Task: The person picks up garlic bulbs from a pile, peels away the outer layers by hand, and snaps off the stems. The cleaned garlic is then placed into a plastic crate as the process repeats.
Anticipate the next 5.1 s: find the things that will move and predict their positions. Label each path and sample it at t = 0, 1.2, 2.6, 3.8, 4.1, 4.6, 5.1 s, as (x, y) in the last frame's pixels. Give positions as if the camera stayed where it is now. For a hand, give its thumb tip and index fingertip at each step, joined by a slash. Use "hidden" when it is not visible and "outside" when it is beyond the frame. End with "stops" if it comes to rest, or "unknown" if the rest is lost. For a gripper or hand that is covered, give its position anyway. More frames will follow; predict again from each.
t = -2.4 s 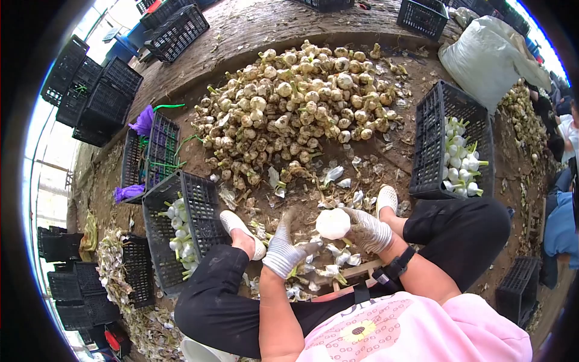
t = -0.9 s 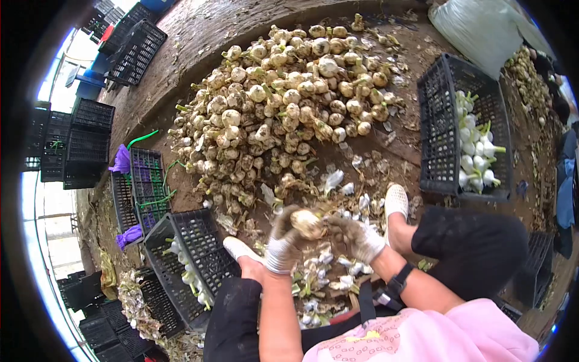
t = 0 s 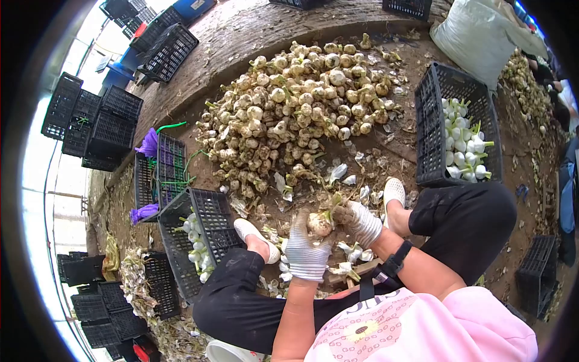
garlic bulb with stem: (319, 224) (306, 230) (322, 223) (314, 235) (190, 256) hidden hidden
left hand: (333, 234)/(309, 213) (282, 227)/(295, 218) (304, 230)/(301, 226) (320, 244)/(303, 216) (208, 244)/(218, 234) (303, 167)/(293, 159) (330, 203)/(321, 187)
right hand: (330, 209)/(327, 205) (332, 222)/(326, 216) (334, 229)/(319, 210) (324, 241)/(318, 236) (324, 220)/(316, 218) (337, 202)/(332, 202) (340, 192)/(338, 192)

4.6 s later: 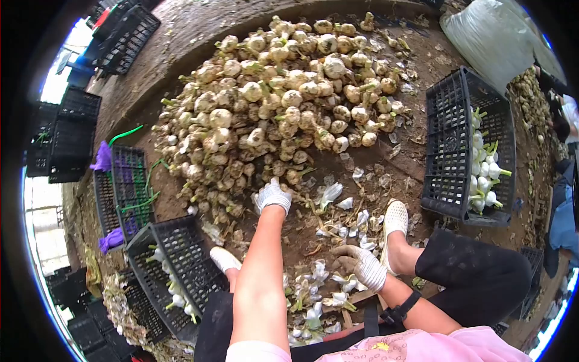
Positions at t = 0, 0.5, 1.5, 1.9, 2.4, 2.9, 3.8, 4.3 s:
garlic bulb with stem: hidden (331, 257) (328, 317) (324, 315) outside (346, 317) (342, 308) (340, 315)
left hand: (288, 193)/(275, 181) (332, 263)/(319, 242) (337, 322)/(321, 311) (307, 318)/(320, 302) outside/(304, 349) (331, 332)/(329, 330) (273, 340)/(274, 334) (360, 327)/(333, 311)
right hand: (339, 259)/(332, 254) (347, 255)/(342, 249) (340, 315)/(332, 302) (337, 307)/(332, 299) (351, 286)/(353, 272) (344, 327)/(341, 302) (346, 320)/(334, 307) (343, 315)/(332, 308)

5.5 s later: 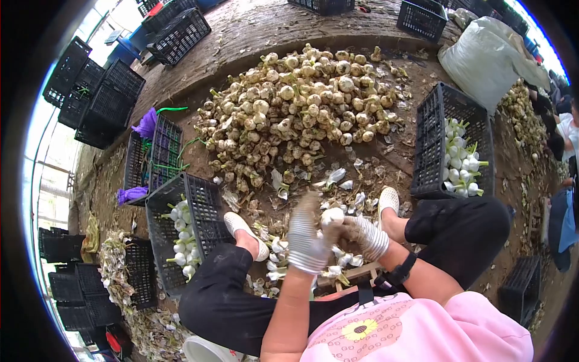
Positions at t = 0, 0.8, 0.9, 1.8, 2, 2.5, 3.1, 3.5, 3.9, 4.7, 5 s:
garlic bulb with stem: (332, 218) (340, 218) (342, 219) (336, 217) (332, 222) (331, 222) (340, 212) (479, 149) hidden hidden hidden
garlic bulb with stem: hidden hidden hidden hidden hidden hidden hidden hidden hidden (329, 199) (330, 217)
left hand: (328, 213)/(317, 200) (341, 222)/(334, 210) (337, 218)/(331, 213) (317, 215)/(318, 214) (302, 208)/(298, 200) (296, 206)/(306, 208) (293, 207)/(292, 207) (303, 209)/(302, 206) (301, 160)/(296, 150) (329, 201)/(321, 191) (337, 227)/(322, 205)
right hand: (338, 226)/(329, 226) (343, 229)/(332, 230) (342, 230)/(332, 232) (337, 228)/(330, 223) (334, 231)/(328, 218) (332, 232)/(330, 213) (342, 220)/(336, 209) (390, 185)/(382, 173) (339, 200)/(332, 202) (338, 199)/(337, 194) (338, 204)/(334, 205)

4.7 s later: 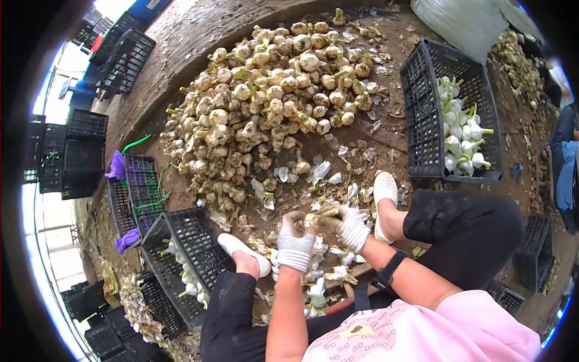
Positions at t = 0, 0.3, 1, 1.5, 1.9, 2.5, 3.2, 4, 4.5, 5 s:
garlic bulb with stem: (311, 222) (314, 253) (318, 257) (302, 260) (299, 264) (327, 251) (319, 260) (320, 265) (318, 264) (328, 259)
left hand: (312, 224)/(301, 213) (324, 260)/(301, 245) (328, 263)/(305, 251) (297, 261)/(296, 245) (298, 258)/(293, 242) (311, 269)/(302, 258) (305, 260)/(304, 258) (337, 267)/(308, 249) (294, 274)/(293, 263) (282, 254)/(278, 251)
right hand: (322, 220)/(320, 214) (320, 238)/(317, 235) (323, 239)/(320, 232) (319, 254)/(315, 247) (323, 254)/(318, 249) (327, 265)/(322, 241) (326, 273)/(314, 247) (327, 274)/(315, 270) (332, 274)/(313, 274) (343, 270)/(320, 261)

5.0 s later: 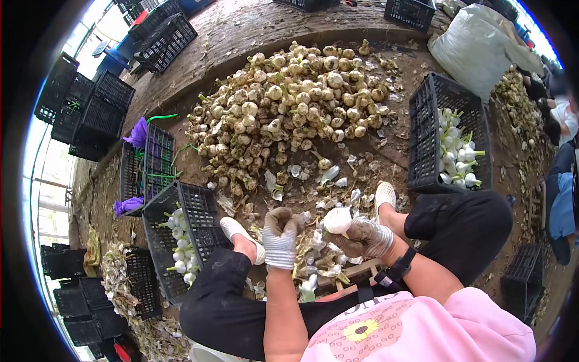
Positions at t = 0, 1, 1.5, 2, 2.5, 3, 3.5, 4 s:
garlic bulb with stem: (324, 164) (325, 185) (326, 200) (327, 220) (317, 218) (313, 223) (302, 221) (323, 215)
left hand: (294, 217)/(291, 214) (334, 163)/(331, 154) (333, 209)/(323, 189) (327, 230)/(321, 205) (321, 228)/(311, 206) (307, 221)/(311, 212) (283, 215)/(291, 205) (319, 224)/(305, 209)
right hand: (350, 228)/(328, 226) (349, 189)/(343, 189) (341, 192)/(336, 193) (333, 206)/(321, 203) (331, 210)/(322, 210) (325, 218)/(320, 214) (339, 201)/(333, 198) (324, 228)/(320, 211)

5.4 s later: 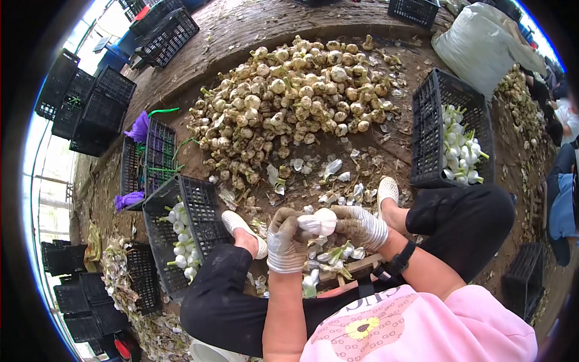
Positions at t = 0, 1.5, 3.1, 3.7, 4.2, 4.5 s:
garlic bulb with stem: hidden hidden (316, 215) (346, 213) hidden hidden
left hand: (287, 217)/(289, 216) (245, 126)/(234, 126) (306, 216)/(316, 207) (349, 223)/(335, 205) unknown
right hand: (333, 225)/(320, 220) (333, 197)/(329, 199) (334, 212)/(328, 206) (336, 193)/(328, 189) unknown

